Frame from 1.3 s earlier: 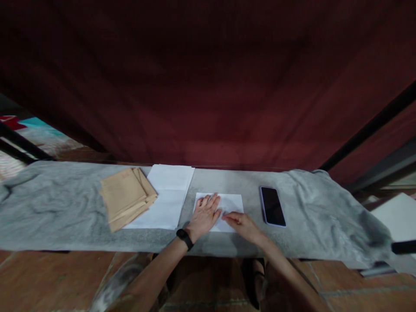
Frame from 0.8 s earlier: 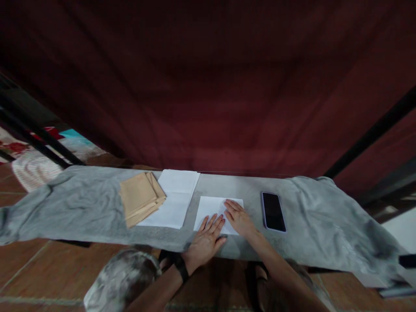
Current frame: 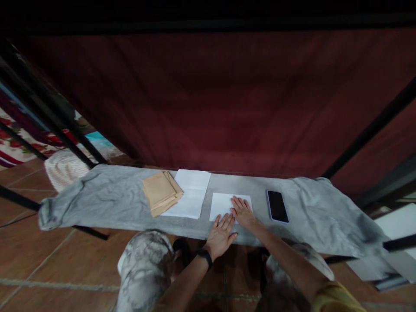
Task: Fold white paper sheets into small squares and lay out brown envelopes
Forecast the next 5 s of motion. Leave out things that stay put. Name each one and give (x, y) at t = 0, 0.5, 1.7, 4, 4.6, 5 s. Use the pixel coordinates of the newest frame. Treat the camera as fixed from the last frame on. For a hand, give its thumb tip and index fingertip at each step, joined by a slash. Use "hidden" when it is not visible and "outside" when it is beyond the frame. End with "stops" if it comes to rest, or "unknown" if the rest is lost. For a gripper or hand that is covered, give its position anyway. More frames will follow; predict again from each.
left hand: (236, 236)/(236, 219) (235, 231)/(235, 219) (231, 207)/(227, 197) (230, 211)/(223, 198) stops
right hand: (233, 210)/(231, 201) (238, 210)/(238, 201) (237, 211)/(239, 201) unknown

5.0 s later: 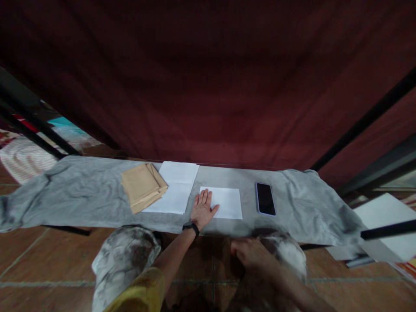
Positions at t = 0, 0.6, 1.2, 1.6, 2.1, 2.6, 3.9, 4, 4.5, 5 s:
left hand: (217, 205)/(210, 193) (227, 207)/(224, 195) (226, 206)/(224, 195) (220, 224)/(221, 210) (220, 232)/(221, 217) (218, 228)/(220, 217) (232, 214)/(231, 202) (229, 216)/(229, 203) (224, 219)/(225, 206) (221, 216)/(219, 202)
right hand: (236, 242)/(230, 248) (232, 210)/(228, 209) (236, 211)/(230, 212) (232, 206)/(227, 205) (221, 204)/(216, 198) (224, 218)/(216, 210) (234, 219)/(236, 207) (234, 219)/(237, 207) (228, 216)/(230, 204) (232, 214)/(236, 202)

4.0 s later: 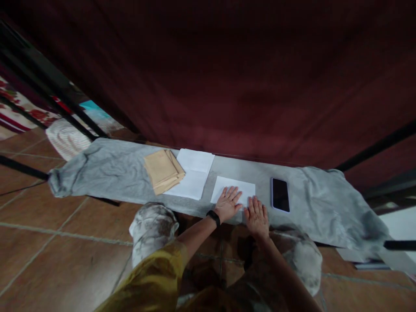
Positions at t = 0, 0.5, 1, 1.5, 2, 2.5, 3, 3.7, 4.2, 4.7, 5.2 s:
left hand: (242, 206)/(242, 194) (237, 208)/(239, 196) (234, 205)/(233, 192) (226, 203)/(221, 190) (234, 203)/(234, 191) (241, 209)/(237, 192) (241, 210)/(237, 192) (233, 196)/(236, 185) (225, 191)/(222, 180) (233, 203)/(234, 192) (225, 204)/(226, 192)
right hand: (247, 210)/(250, 198) (241, 206)/(244, 195) (245, 205)/(250, 194) (245, 204)/(250, 194) (246, 204)/(250, 195) (263, 200)/(264, 191) (266, 203)/(267, 195) (237, 188)/(236, 182) (244, 193)/(250, 184) (247, 196)/(252, 188) (253, 193)/(252, 193)

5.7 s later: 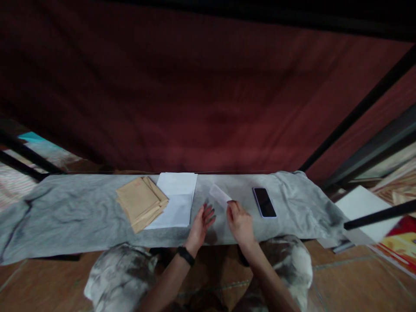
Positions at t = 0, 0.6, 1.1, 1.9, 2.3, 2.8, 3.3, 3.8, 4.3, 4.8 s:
folded white paper sheet: (221, 197) (214, 222) (219, 214) stops
left hand: (203, 208)/(208, 206) (203, 222)/(204, 218) (208, 203)/(207, 198) (218, 221)/(218, 209) (215, 223)/(212, 209) (215, 223)/(212, 210) (215, 223)/(211, 210) (224, 214)/(223, 204) (212, 221)/(212, 208) (213, 220)/(211, 207)
right hand: (230, 210)/(227, 206) (230, 217)/(227, 210) (241, 217)/(239, 211) (223, 221)/(224, 209) (229, 218)/(234, 207) (221, 213)/(222, 202) (223, 234)/(221, 222) (223, 234)/(220, 223) (220, 220)/(218, 210) (233, 209)/(235, 199)

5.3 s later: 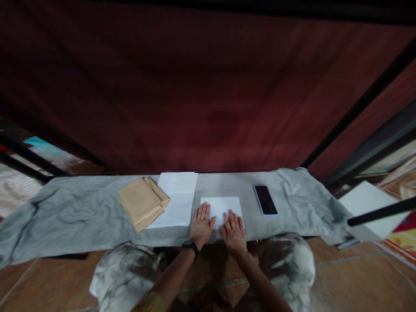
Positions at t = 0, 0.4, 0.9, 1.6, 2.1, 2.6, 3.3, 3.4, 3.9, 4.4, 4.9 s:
left hand: (213, 219)/(210, 205) (223, 222)/(221, 209) (208, 217)/(205, 206) (209, 211)/(207, 212) (215, 217)/(211, 207) (205, 220)/(205, 208) (224, 214)/(225, 203) (223, 213)/(223, 202) (219, 232)/(223, 223) (221, 233)/(224, 220) (220, 230)/(222, 218)
right hand: (222, 228)/(224, 214) (227, 229)/(229, 215) (226, 228)/(229, 214) (220, 231)/(222, 214) (232, 212)/(229, 211) (230, 222)/(230, 210) (225, 223)/(225, 211) (225, 222)/(225, 211) (221, 219)/(218, 209) (223, 215)/(221, 204) (232, 230)/(231, 217)

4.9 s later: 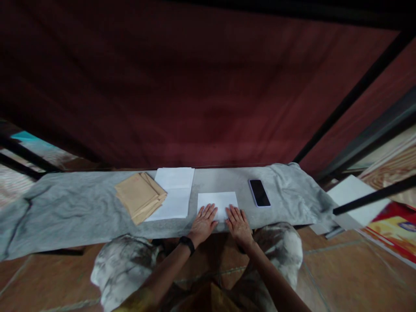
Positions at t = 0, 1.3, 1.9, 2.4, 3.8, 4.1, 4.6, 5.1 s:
left hand: (217, 222)/(218, 210) (216, 225)/(219, 213) (217, 226)/(218, 214) (217, 226)/(218, 213) (211, 210)/(211, 198) (208, 212)/(206, 199) (210, 216)/(210, 204) (222, 211)/(221, 199)
right hand: (228, 221)/(227, 210) (227, 221)/(227, 210) (220, 217)/(219, 207) (217, 211)/(215, 203) (222, 209)/(223, 198) (230, 211)/(235, 199) (228, 213)/(231, 201) (231, 216)/(234, 203)

